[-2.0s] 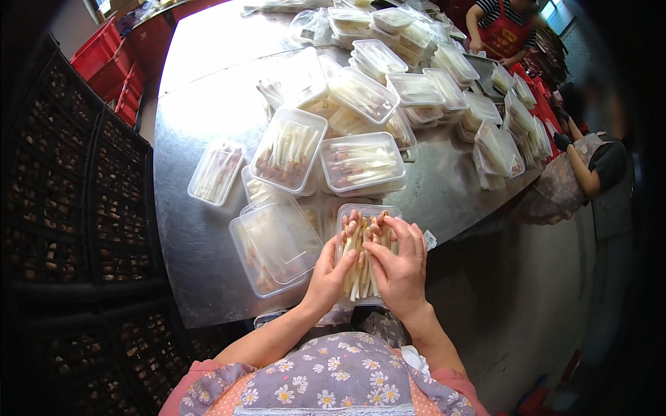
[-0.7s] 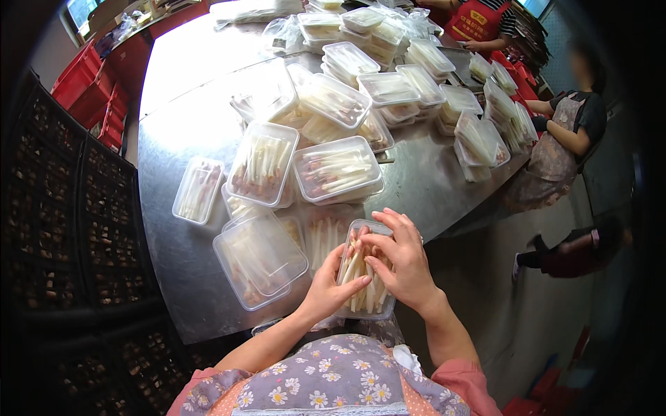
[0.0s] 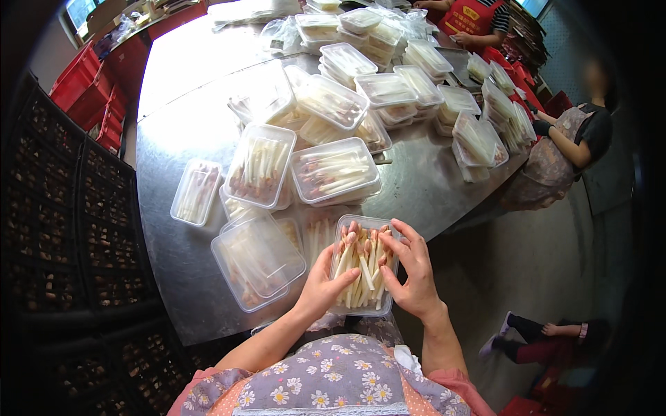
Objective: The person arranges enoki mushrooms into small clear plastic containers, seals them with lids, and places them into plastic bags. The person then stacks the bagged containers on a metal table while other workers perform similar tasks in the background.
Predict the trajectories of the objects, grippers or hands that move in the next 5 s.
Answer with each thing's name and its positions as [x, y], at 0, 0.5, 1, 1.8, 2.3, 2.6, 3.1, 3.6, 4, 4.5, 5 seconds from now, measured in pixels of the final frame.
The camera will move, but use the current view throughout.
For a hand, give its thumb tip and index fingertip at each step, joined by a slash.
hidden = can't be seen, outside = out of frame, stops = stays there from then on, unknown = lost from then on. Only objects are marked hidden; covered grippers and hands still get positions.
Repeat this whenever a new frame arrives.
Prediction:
clear plastic container of mushrooms: [363, 266] [373, 272] [372, 268] [377, 268] [381, 278] [383, 278] [383, 275] [409, 261] [398, 236] [390, 222] [402, 219]
clear plastic lid: [263, 256] [263, 256] [263, 256] [263, 256] [263, 256] [263, 256] [263, 256] [263, 256] [263, 256] [245, 254] [377, 226]
left hand: [359, 270]/[349, 243] [369, 276]/[358, 247] [368, 275]/[356, 246] [372, 271]/[362, 244] [373, 275]/[368, 251] [375, 278]/[370, 253] [370, 267]/[369, 250] [385, 288]/[374, 252] [299, 282]/[278, 248] [248, 278]/[248, 265] [333, 230]/[333, 226]
right hand: [382, 267]/[383, 235] [407, 260]/[408, 252] [422, 268]/[420, 267] [391, 264]/[394, 250] [403, 252]/[409, 244] [398, 256]/[403, 246] [415, 259]/[421, 239] [436, 248]/[423, 240] [419, 222]/[411, 216] [410, 205]/[407, 201] [432, 232]/[411, 237]

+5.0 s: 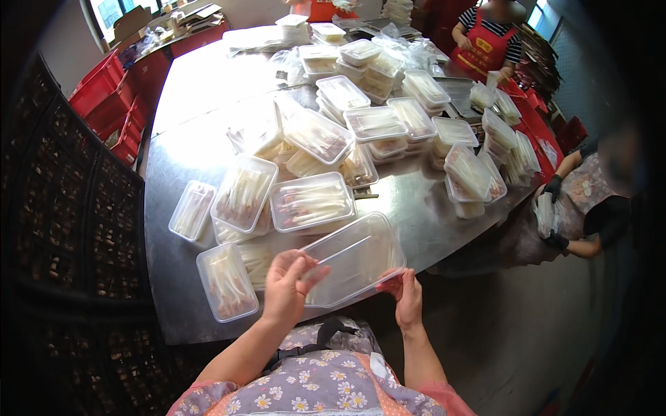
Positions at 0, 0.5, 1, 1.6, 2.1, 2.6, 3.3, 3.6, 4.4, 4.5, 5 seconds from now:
clear plastic container of mushrooms: [379, 253] [379, 253] [379, 255] [376, 255] [378, 257] [375, 257] [379, 274] [353, 296] [353, 309] [346, 306] [329, 322]
clear plastic lid: [349, 260] [389, 258] [380, 255] [375, 256] [375, 258] [374, 256] [380, 273] [355, 294] [354, 306] [348, 303] [332, 319]
left hand: [301, 259]/[302, 255] [371, 284]/[360, 290] [359, 260]/[362, 240] [358, 259]/[359, 223] [364, 256]/[357, 229] [363, 261]/[354, 236] [360, 292]/[356, 255] [347, 270]/[346, 264] [351, 301]/[336, 301] [347, 298]/[330, 297] [332, 312]/[320, 303]
right hand: [407, 270]/[387, 273] [409, 254]/[414, 246] [398, 252]/[404, 240] [389, 249]/[392, 227] [389, 253]/[394, 235] [392, 250]/[395, 234] [401, 266]/[388, 260] [376, 287]/[372, 274] [397, 263]/[370, 273] [385, 265]/[365, 269] [343, 282]/[338, 281]

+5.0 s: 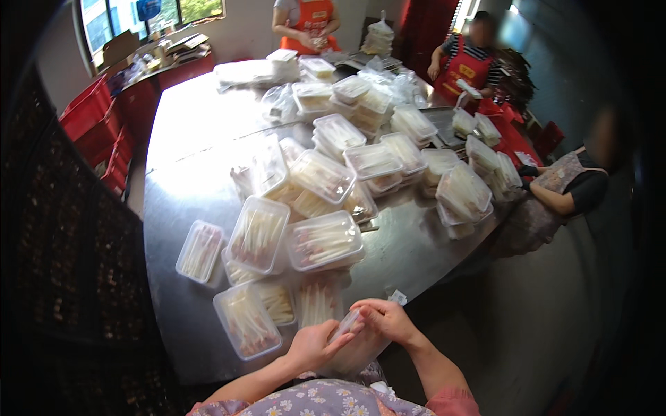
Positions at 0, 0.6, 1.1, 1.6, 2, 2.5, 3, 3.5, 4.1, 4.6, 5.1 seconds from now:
clear plastic container of mushrooms: [356, 345] [320, 266] [294, 239] [320, 240] [354, 272] [339, 306] [332, 298] [369, 297] [375, 288] [342, 280] [403, 284]
clear plastic lid: [354, 343] [320, 265] [293, 238] [319, 239] [354, 272] [339, 306] [332, 298] [368, 297] [373, 288] [342, 280] [403, 284]
thin translucent plastic bag: hidden hidden [405, 100] [364, 103] [382, 221] [377, 299] [383, 283] [403, 298] [411, 295] [404, 267] [368, 267]
left hand: [353, 337]/[338, 331] [295, 256]/[307, 253] [310, 220]/[311, 228] [309, 226]/[313, 233] [320, 253]/[340, 246] [305, 288]/[331, 280] [303, 280]/[325, 270] [340, 275]/[362, 270] [344, 266]/[367, 263] [317, 266]/[337, 253] [358, 281]/[361, 273]
right hand: [361, 309]/[354, 309] [394, 163]/[391, 155] [407, 111]/[407, 106] [378, 137]/[371, 131] [398, 279]/[386, 267] [371, 260]/[365, 267] [397, 252]/[399, 254] [394, 272]/[394, 267] [401, 271]/[399, 257] [460, 224]/[461, 216] [412, 286]/[412, 269]

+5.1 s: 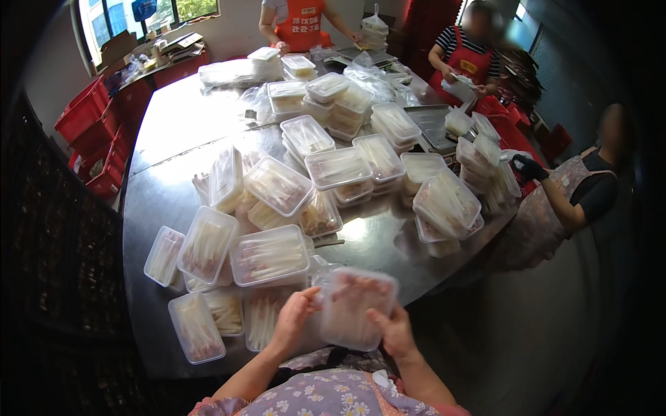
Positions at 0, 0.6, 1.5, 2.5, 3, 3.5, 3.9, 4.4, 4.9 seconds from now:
clear plastic container of mushrooms: [358, 309] [391, 318] [369, 284] [349, 313] [349, 325] [340, 328] [336, 323] [342, 314] [340, 317]
clear plastic lid: [358, 309] [391, 317] [369, 280] [349, 311] [349, 324] [340, 327] [336, 322] [341, 313] [339, 316]
thin translucent plastic bag: [321, 286] [349, 293] [341, 312] [336, 315] [348, 322] [348, 325] [342, 323] [345, 312] [343, 313]
left hand: [306, 301]/[314, 291] [324, 302]/[325, 303] [319, 276]/[325, 269] [283, 317]/[293, 298] [309, 334]/[323, 317] [298, 326]/[299, 320] [299, 326]/[314, 321] [346, 315]/[350, 295] [340, 320]/[343, 312]
right hand: [367, 313]/[371, 292] [414, 319]/[396, 303] [386, 303]/[390, 273] [348, 304]/[349, 287] [337, 315]/[343, 301] [413, 329]/[416, 324] [399, 327]/[400, 325] [359, 315]/[365, 287] [380, 305]/[378, 288]

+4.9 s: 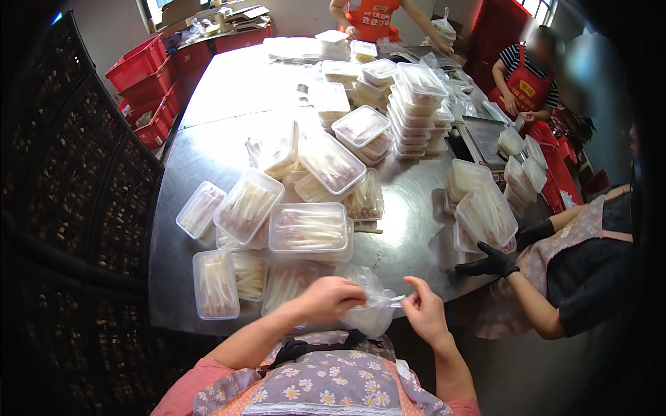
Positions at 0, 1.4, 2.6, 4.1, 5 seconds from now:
clear plastic container of mushrooms: [361, 304] [362, 292] [372, 277] [429, 261] [429, 261]
clear plastic lid: [361, 303] [363, 291] [373, 276] [429, 260] [429, 260]
thin translucent plastic bag: [365, 301] [362, 292] [365, 279] [429, 259] [429, 259]
left hand: [361, 307]/[366, 299] [360, 308]/[356, 304] [344, 285]/[344, 278] [344, 395]/[350, 401] outside
right hand: [402, 301]/[404, 284] [405, 287]/[400, 290] [374, 282]/[377, 279] outside [256, 415]/outside

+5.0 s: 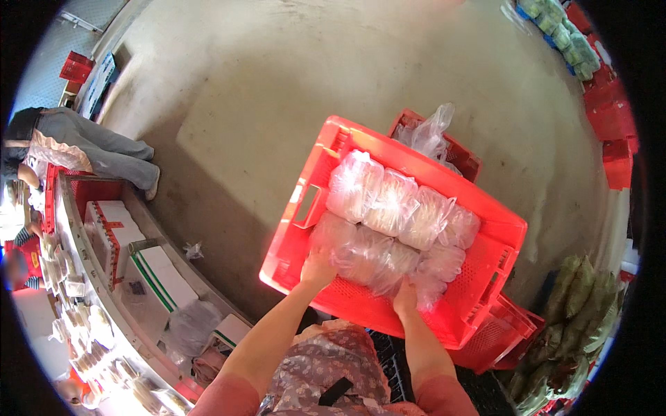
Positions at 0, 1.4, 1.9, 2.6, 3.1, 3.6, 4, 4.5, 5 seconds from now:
pair of bagged mushroom containers: [349, 248] [356, 259] [251, 349] outside outside outside outside outside outside
bagged mushroom container: [427, 218] [424, 216] [379, 302] [161, 414] [171, 411] [167, 396] [169, 407] outside outside
bagged mushroom container: [460, 228] [460, 227] [420, 241] outside outside [157, 403] [156, 414] outside outside
left hand: [336, 264]/[329, 250] [350, 269]/[347, 262] [270, 354]/[260, 349] outside outside outside outside outside outside
right hand: [393, 289]/[404, 277] [429, 231]/[433, 226] [411, 271]/[419, 273] [163, 404]/[164, 399] [159, 398]/[161, 395] [149, 385]/[154, 382] [149, 396]/[143, 388] outside outside

